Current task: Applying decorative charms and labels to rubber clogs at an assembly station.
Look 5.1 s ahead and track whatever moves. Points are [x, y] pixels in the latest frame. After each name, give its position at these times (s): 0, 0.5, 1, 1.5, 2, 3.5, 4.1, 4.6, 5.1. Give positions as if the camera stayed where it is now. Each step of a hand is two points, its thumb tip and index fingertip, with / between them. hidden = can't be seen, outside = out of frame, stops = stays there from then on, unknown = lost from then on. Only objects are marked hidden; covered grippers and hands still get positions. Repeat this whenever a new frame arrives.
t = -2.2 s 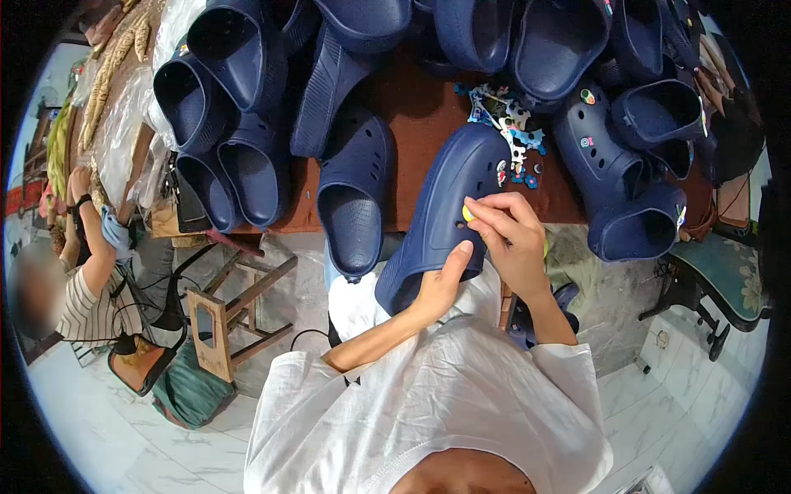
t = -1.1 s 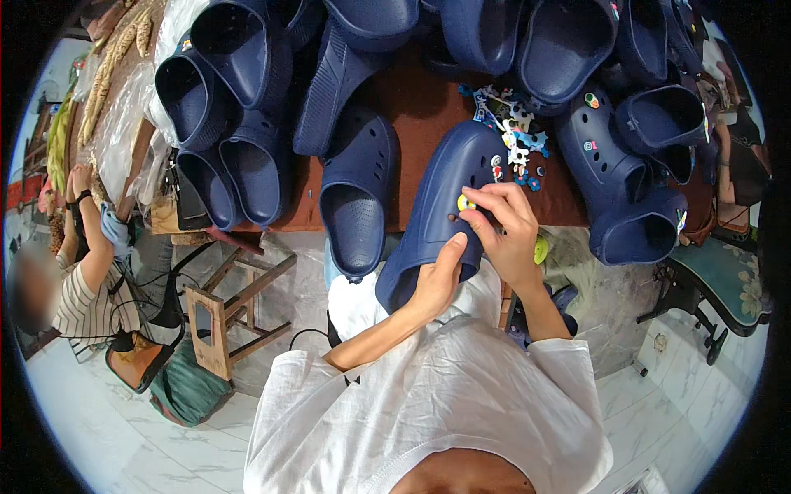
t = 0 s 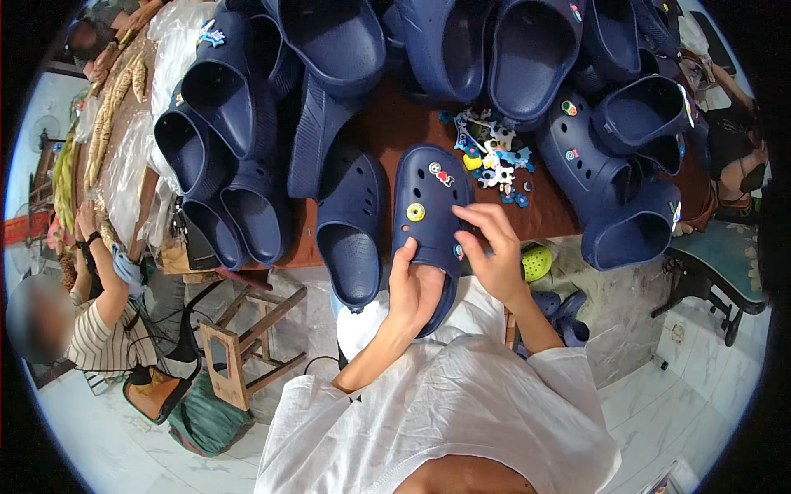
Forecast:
navy rubber clog: [431, 228] [422, 209] [422, 199] [423, 197] [408, 204] [352, 215] stops
navy rubber clog: [350, 225] [350, 225] [350, 225] [350, 220] [335, 252] [439, 235] stops
round yellow charm: [415, 212] [403, 201] [397, 158] [397, 154] [381, 162] [326, 172] stops
left hand: [411, 239]/[425, 217] [419, 234]/[428, 215] [405, 264]/[399, 231] [363, 223]/[358, 206] [320, 285]/[319, 267] [461, 253]/[455, 237] [461, 256]/[459, 249] [462, 254]/[459, 243] [460, 252]/[459, 238]
right hand: [460, 235]/[459, 211] [436, 308]/[455, 268] [451, 269]/[465, 237] [449, 246]/[473, 207] [441, 242]/[454, 200] [478, 236]/[483, 227] [472, 241]/[469, 233] [467, 241]/[467, 223] [465, 242]/[466, 224]

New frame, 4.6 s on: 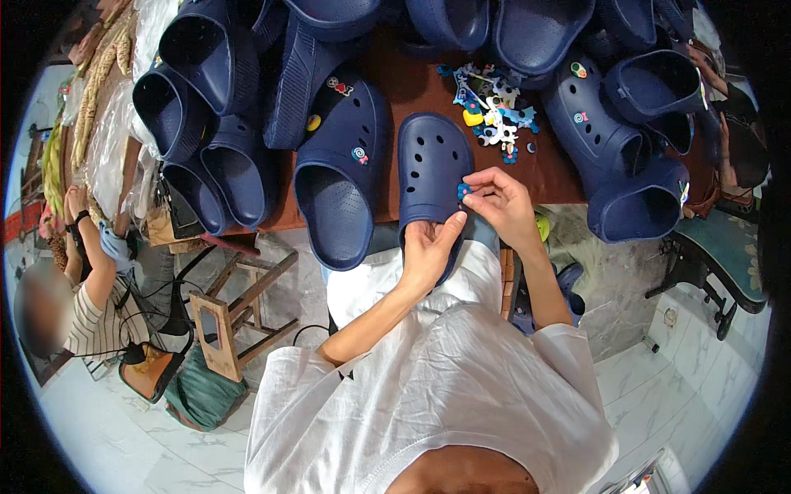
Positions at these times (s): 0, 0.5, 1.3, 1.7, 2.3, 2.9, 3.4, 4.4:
navy rubber clog: [435, 191] [434, 192] [433, 193] [428, 192] [431, 192] [427, 206] [425, 207] [432, 202]
blue flower charm: [463, 190] [463, 191] [460, 205] [457, 201] [463, 208] [466, 220] stops
small cartoon figure charm: hidden hidden [512, 152] [502, 152] [454, 154] [473, 176] [473, 179] [461, 170]
left hand: [461, 213]/[457, 201] [458, 211]/[458, 196] [403, 198]/[429, 180] [417, 196]/[428, 169] [431, 215]/[437, 180] [456, 239]/[454, 232] [458, 244]/[454, 236] [438, 237]/[442, 203]
right hand: [466, 200]/[466, 181] [464, 200]/[466, 182] [507, 157]/[518, 149] [501, 158]/[508, 154] [463, 159]/[460, 152] [478, 180]/[480, 173] [476, 185]/[477, 175] [464, 176]/[466, 136]

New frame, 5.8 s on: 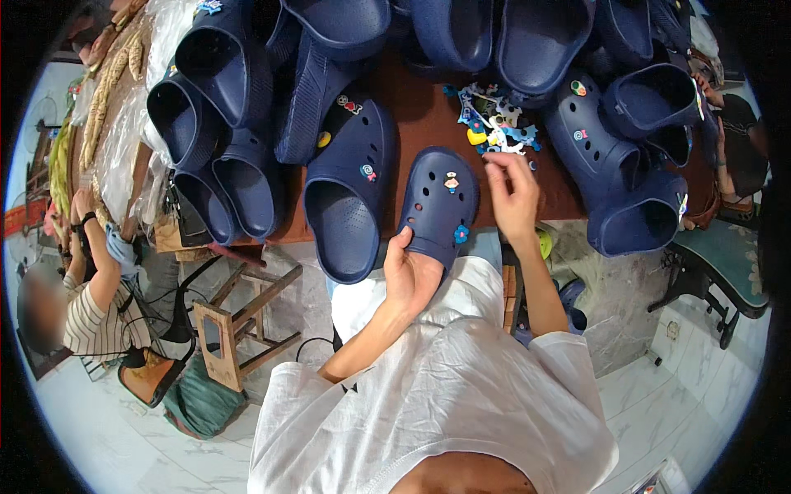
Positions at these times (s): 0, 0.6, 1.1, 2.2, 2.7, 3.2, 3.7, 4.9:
navy rubber clog: [439, 220] [433, 221] [432, 221] [432, 220] [435, 216] [436, 212] [440, 197] [353, 160]
blue flower charm: [461, 233] [459, 236] [464, 240] [466, 244] [466, 241] [468, 236] [470, 219] [394, 130]
small cartoon figure charm: [451, 182] [454, 183] [473, 189] hidden [477, 195] [475, 186] [461, 160] [337, 70]
white long-eared character charm: hidden [501, 135] [510, 149] [434, 216] [439, 210] [442, 203] [427, 185] [317, 124]
left hand: [405, 228]/[429, 206] [409, 223]/[429, 205] [425, 223]/[440, 209] [444, 216]/[442, 204] [435, 210]/[442, 201] [419, 204]/[442, 198] [409, 195]/[440, 181] [356, 252]/[326, 212]
right hand: [489, 168]/[489, 158] [503, 145]/[511, 142] [526, 148]/[517, 144] [457, 212]/[455, 203] [486, 200]/[482, 191] [486, 209]/[485, 199] [481, 236]/[495, 204] [388, 241]/[387, 187]

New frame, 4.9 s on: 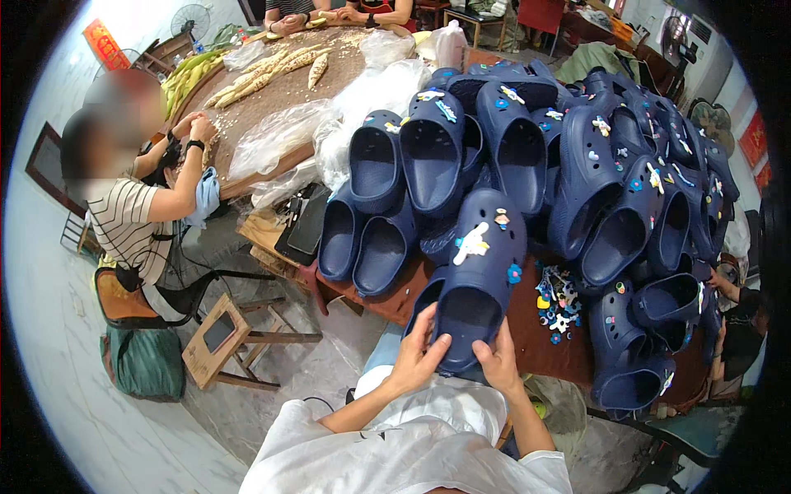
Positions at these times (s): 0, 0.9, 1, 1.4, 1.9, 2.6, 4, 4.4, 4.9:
navy rubber clog: [426, 296] [426, 296] [426, 296] [426, 296] [426, 296] [426, 296] [426, 296] [456, 298] [465, 309]
navy rubber clog: [480, 279] [475, 139] [472, 138] [474, 143] [470, 148] [567, 250] [656, 346] stops
round yellow charm: [458, 257] [458, 257] [458, 257] [458, 257] [458, 257] [458, 257] [458, 257] [461, 261] [468, 278]
blue flower charm: [514, 273] hidden hidden hidden [493, 126] [588, 264] hidden hidden hidden
small cartoon figure charm: [502, 219] hidden hidden hidden hidden [617, 201] hidden hidden hidden
white long-eared character charm: [471, 243] [484, 95] [483, 97] [491, 100] [488, 100] [597, 209] [689, 327] stops
left hand: [449, 338]/[440, 302] [461, 178]/[436, 154] [461, 182]/[433, 157] [461, 193]/[432, 158] [435, 191]/[425, 161] [491, 291]/[496, 256] [491, 341]/[497, 330] [468, 298]/[472, 292] [473, 299]/[479, 295]
right hand: [475, 341]/[486, 307] [482, 338]/[482, 327] [478, 337]/[481, 325] [442, 341]/[479, 307] [470, 334]/[493, 309] [473, 338]/[493, 321] [546, 320]/[554, 311] [544, 298]/[552, 294] [548, 308]/[550, 306]

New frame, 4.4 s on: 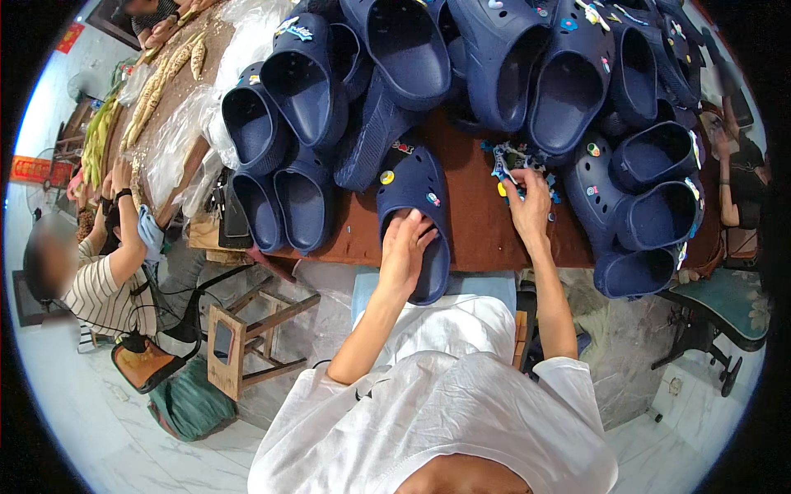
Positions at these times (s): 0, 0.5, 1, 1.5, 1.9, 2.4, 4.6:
navy rubber clog: [413, 212] [425, 220] [439, 229] [457, 201] [562, 149] [675, 216] [567, 349]
round yellow charm: [387, 177] [402, 192] [415, 210] [424, 189] [554, 95] [724, 184] [572, 341]
left hand: [411, 213]/[418, 204] [417, 213]/[426, 204] [415, 240]/[430, 227] [442, 239]/[463, 226] [500, 280]/[511, 256] [479, 272]/[485, 259] [491, 259]/[501, 247]
right hand: [508, 183]/[515, 175] [515, 193]/[518, 189] [470, 273]/[495, 242] [450, 295]/[471, 261] [547, 245]/[562, 212] [628, 258]/[638, 242] [579, 378]/[583, 371]

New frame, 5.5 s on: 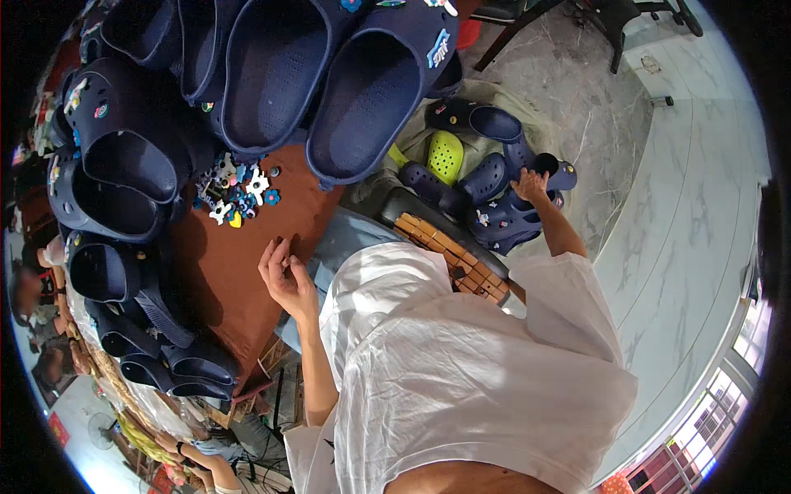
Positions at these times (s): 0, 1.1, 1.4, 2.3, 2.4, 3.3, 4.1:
navy rubber clog: [431, 188] [431, 188] [431, 188] [312, 268] [273, 285] [230, 308] [223, 307]
left hand: [291, 259]/[285, 243] [299, 269]/[295, 249] [299, 273]/[294, 253] [270, 323]/[248, 310] [251, 341]/[238, 331] [244, 342]/[230, 337] [247, 333]/[233, 328]
right hand: [513, 183]/[524, 171] [473, 187]/[471, 176] [451, 187]/[444, 173] [328, 255]/[300, 244] [282, 279]/[255, 257] [305, 267]/[298, 264] [479, 213]/[476, 206]

